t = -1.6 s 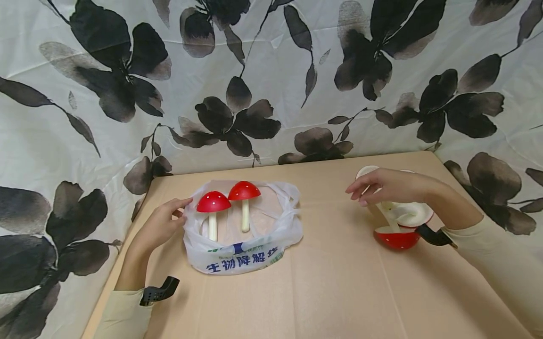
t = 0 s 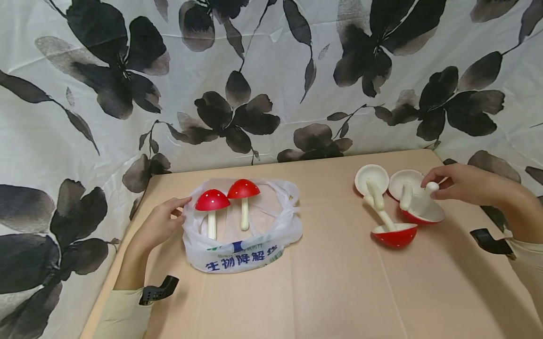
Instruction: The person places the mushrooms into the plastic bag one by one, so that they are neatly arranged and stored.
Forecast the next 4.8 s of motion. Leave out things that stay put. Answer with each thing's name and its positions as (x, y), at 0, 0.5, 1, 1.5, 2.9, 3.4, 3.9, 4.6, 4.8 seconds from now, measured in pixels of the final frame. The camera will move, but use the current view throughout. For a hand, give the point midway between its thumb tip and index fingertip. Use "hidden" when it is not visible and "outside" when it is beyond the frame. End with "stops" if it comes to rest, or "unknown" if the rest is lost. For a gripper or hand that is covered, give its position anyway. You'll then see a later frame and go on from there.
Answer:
red-capped toy mushroom: (423, 206) (423, 210) (424, 209) (426, 206) (389, 155) (381, 148) (367, 142) (344, 149) (335, 153)
right hand: (427, 193) (442, 197) (449, 206) (444, 198) (403, 168) (382, 165) (367, 158) (346, 159) (339, 162)

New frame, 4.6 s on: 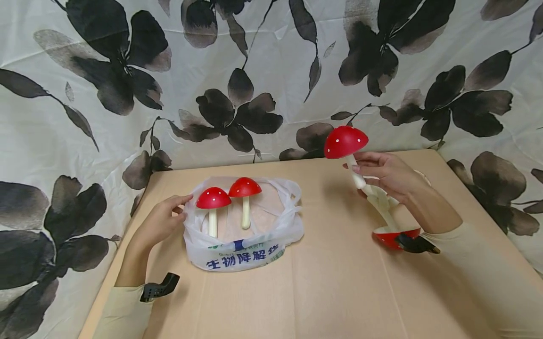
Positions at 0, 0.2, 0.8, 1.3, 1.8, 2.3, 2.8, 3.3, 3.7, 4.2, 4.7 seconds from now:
red-capped toy mushroom: (349, 152) (339, 155) (321, 152) (304, 159) (283, 172) (275, 183) (275, 187) (276, 193) stops
right hand: (350, 161) (343, 164) (325, 163) (305, 171) (285, 184) (273, 195) (270, 200) (273, 210) (273, 210) stops

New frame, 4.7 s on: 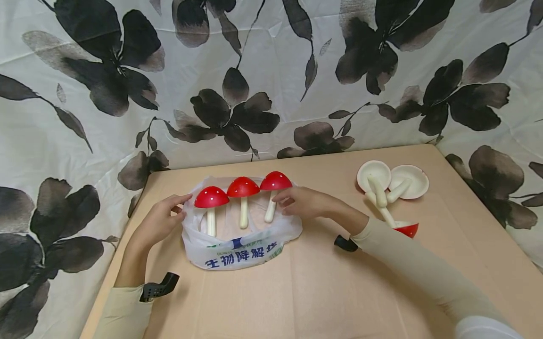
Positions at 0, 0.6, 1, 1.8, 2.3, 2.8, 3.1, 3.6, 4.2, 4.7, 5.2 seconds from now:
red-capped toy mushroom: (375, 180) (375, 180) (375, 180) (375, 180) (375, 180) (375, 180) (375, 180) (366, 187) (366, 188) (365, 180) (360, 170)
right hand: (275, 208) (287, 204) (305, 201) (331, 194) (352, 183) (370, 181) (375, 186) (369, 190) (372, 188) (371, 176) (365, 168)

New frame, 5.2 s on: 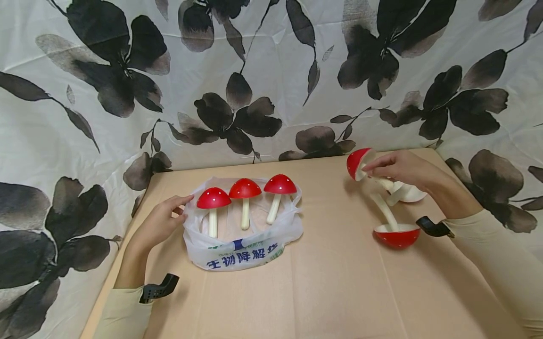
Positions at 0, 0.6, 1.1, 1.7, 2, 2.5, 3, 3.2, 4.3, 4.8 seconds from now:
red-capped toy mushroom: (365, 169) (348, 163) (336, 164) (324, 165) (318, 162) (309, 158) (292, 168) (283, 175) (255, 187) (241, 192)
right hand: (367, 171) (353, 164) (341, 166) (327, 167) (321, 167) (310, 167) (296, 173) (288, 179) (257, 193) (241, 200)

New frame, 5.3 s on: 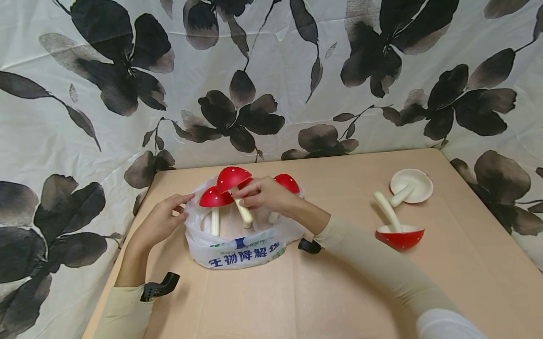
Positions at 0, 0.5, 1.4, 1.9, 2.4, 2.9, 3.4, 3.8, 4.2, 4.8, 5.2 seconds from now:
red-capped toy mushroom: (236, 187) (223, 197) (212, 205) (208, 214) (207, 214) (203, 215) (203, 220) (201, 226) stops
right hand: (233, 201) (223, 211) (207, 227) (211, 238) (213, 206) (201, 213) (200, 218) (202, 224) (204, 223) (222, 216) (244, 213)

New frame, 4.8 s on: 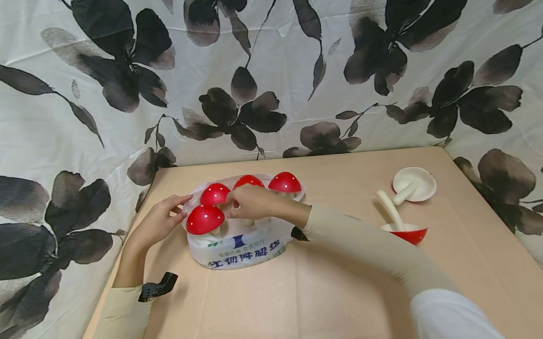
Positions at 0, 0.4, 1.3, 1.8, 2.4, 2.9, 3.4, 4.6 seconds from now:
right hand: (224, 213) (246, 210) (293, 201) (322, 184) (349, 183) (362, 189) (376, 195) (378, 198)

